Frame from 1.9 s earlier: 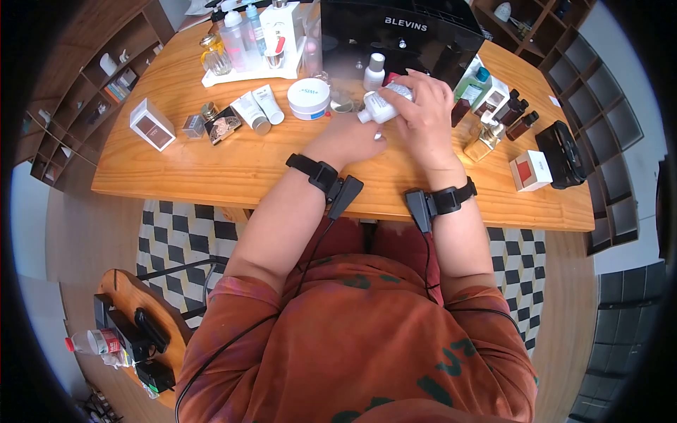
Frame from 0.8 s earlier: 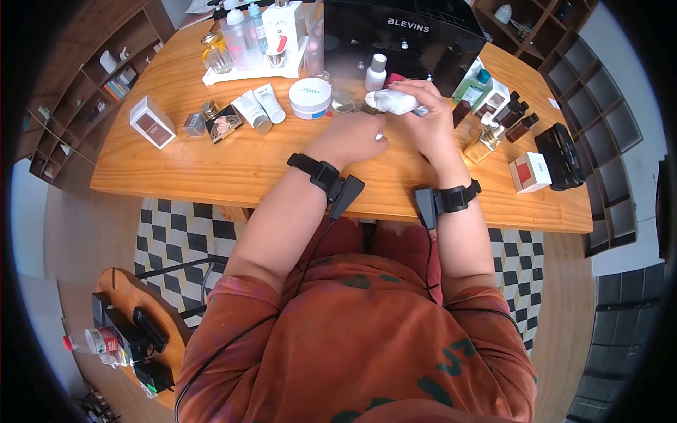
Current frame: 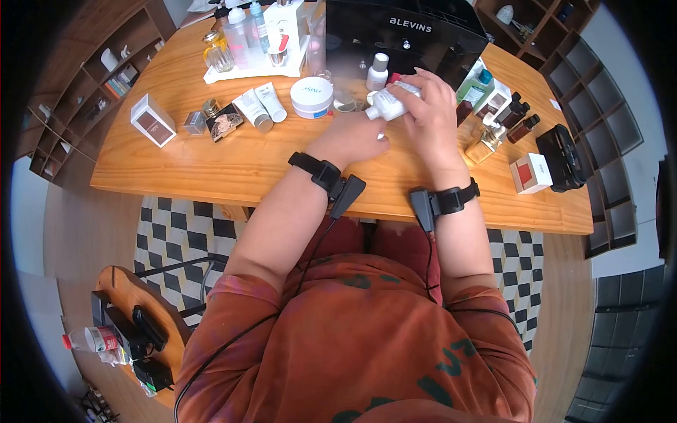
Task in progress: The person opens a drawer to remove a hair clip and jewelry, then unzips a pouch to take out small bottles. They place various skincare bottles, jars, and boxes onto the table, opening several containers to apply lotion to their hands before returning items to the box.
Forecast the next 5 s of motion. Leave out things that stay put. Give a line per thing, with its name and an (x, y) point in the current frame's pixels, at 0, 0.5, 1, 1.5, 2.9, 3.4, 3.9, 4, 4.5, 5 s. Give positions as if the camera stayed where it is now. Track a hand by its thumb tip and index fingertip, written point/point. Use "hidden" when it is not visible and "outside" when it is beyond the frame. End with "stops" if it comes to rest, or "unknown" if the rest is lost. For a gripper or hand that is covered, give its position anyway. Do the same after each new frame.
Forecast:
white lotion bottle: (392, 102) (384, 102) (385, 100) (386, 101) (388, 103) (398, 99) (409, 96) (409, 101) (392, 125) (390, 126)
small white bottle cap: (381, 136) (381, 137) (381, 136) (381, 137) (382, 136) (381, 131) (384, 113) (381, 103) (376, 90) (384, 89)
left hand: (381, 139)/(381, 130) (387, 133)/(396, 112) (384, 138)/(395, 108) (383, 134)/(391, 119) (379, 138)/(387, 123) (384, 135)/(378, 125) (393, 117)/(386, 106) (392, 110)/(383, 101) (389, 94)/(378, 84) (389, 93)/(386, 83)
right hand: (407, 108)/(391, 88) (397, 106)/(380, 92) (401, 106)/(381, 90) (404, 107)/(382, 90) (406, 107)/(387, 91) (406, 106)/(399, 87) (398, 101)/(403, 89) (399, 103)/(402, 92) (382, 127)/(378, 116) (380, 131)/(376, 119)

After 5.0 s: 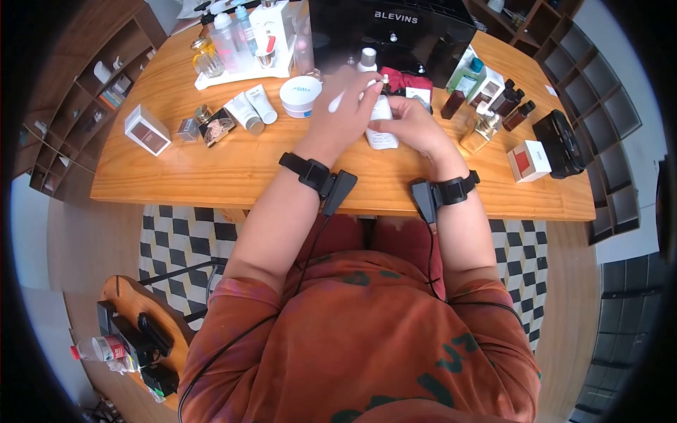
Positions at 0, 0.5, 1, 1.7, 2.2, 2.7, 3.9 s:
white lotion bottle: (381, 121) (381, 120) (381, 116) (383, 112) (384, 110) (386, 111) (451, 65)
small white bottle cap: (371, 84) (371, 87) (375, 87) (385, 87) (389, 90) (392, 91) (463, 50)
left hand: (376, 88)/(373, 77) (384, 92)/(378, 81) (385, 96)/(375, 74) (387, 96)/(382, 76) (395, 107)/(384, 77) (391, 106)/(390, 77) (395, 118)/(388, 108)
right hand: (371, 127)/(366, 115) (372, 127)/(367, 115) (372, 125)/(369, 114) (374, 124)/(369, 111) (374, 121)/(369, 111) (377, 123)/(372, 110) (449, 66)/(464, 56)

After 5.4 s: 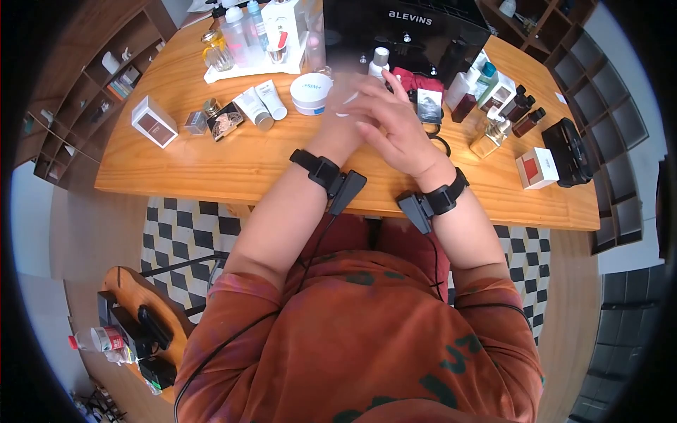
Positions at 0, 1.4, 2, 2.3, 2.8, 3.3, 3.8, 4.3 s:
left hand: (390, 103)/(383, 90) (387, 105)/(392, 70) (392, 111)/(400, 79) (392, 110)/(398, 79) (394, 111)/(398, 78) (378, 93)/(376, 56) (386, 96)/(392, 64) (392, 102)/(400, 73)
right hand: (358, 123)/(346, 107) (377, 106)/(365, 90) (379, 100)/(368, 86) (376, 106)/(366, 87) (375, 108)/(368, 85) (366, 115)/(360, 89) (386, 90)/(383, 70) (378, 98)/(373, 77)

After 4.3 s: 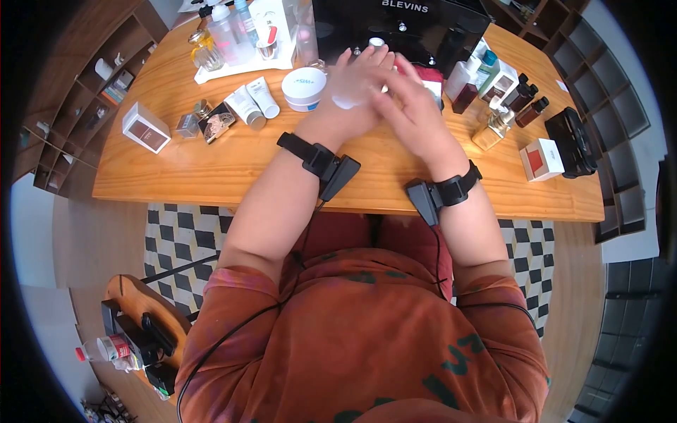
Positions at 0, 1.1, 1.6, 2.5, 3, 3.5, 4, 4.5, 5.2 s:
left hand: (389, 94)/(397, 63) (410, 114)/(421, 88) (376, 90)/(385, 55) (369, 64)/(355, 49) (359, 58)/(346, 36) (368, 58)/(342, 36) (376, 77)/(366, 49) (383, 83)/(382, 43) (413, 99)/(423, 75)
right hand: (374, 92)/(368, 70) (374, 93)/(370, 75) (359, 133)/(349, 94) (357, 128)/(344, 91) (365, 105)/(355, 73) (361, 105)/(352, 76) (342, 130)/(324, 96) (360, 105)/(347, 72) (424, 34)/(356, 35)

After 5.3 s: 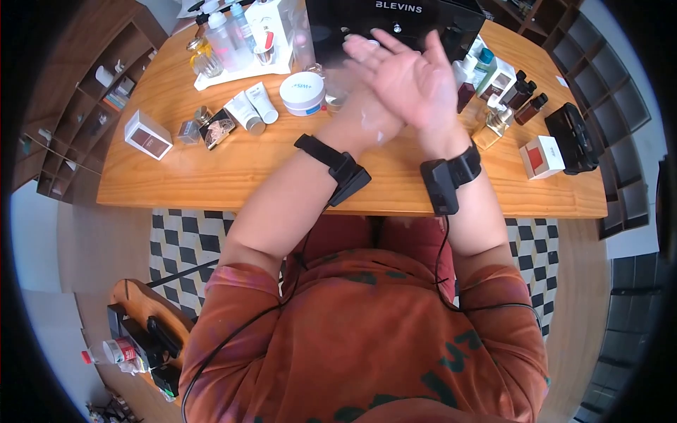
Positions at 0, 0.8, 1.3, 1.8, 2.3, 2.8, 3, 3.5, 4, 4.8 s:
left hand: (414, 105)/(423, 83) (404, 82)/(421, 53) (389, 89)/(402, 59) (413, 102)/(425, 76) (417, 106)/(424, 86) (354, 43)/(350, 24) (352, 38)/(337, 21) (423, 93)/(425, 46) (417, 108)/(417, 90) (371, 47)/(390, 54)
right hand: (431, 33)/(370, 29) (420, 33)/(355, 43) (407, 39)/(324, 58) (417, 41)/(363, 44) (413, 49)/(368, 50) (446, 36)/(375, 28) (424, 41)/(343, 45) (417, 47)/(363, 36) (347, 101)/(342, 68) (331, 137)/(333, 101)

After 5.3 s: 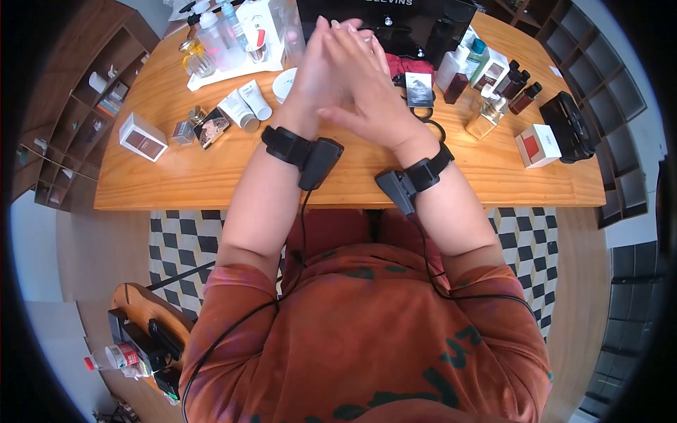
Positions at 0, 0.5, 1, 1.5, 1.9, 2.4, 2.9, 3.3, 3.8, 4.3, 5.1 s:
white lotion bottle: (452, 69) (452, 69) (452, 69) (452, 69) (452, 69) (452, 69) (446, 74) (442, 78) (449, 76) (492, 28) (466, 44)
small white bottle cap: (462, 52) (462, 52) (462, 52) (462, 52) (462, 52) (464, 50) (466, 49) (467, 47) (490, 21) outside hidden
left hand: (323, 16)/(349, 19) (333, 40)/(339, 50) (295, 27)/(305, 20) (409, 77)/(404, 73) outside outside outside outside outside outside outside
right hand: (314, 114)/(323, 41) (308, 132)/(312, 44) (322, 96)/(322, 44) (381, 39)/(330, 56) (404, 29)/(356, 25) outside (465, 33)/outside (462, 56)/(474, 49) (470, 47)/(480, 44) (508, 2)/outside (476, 28)/(480, 25)

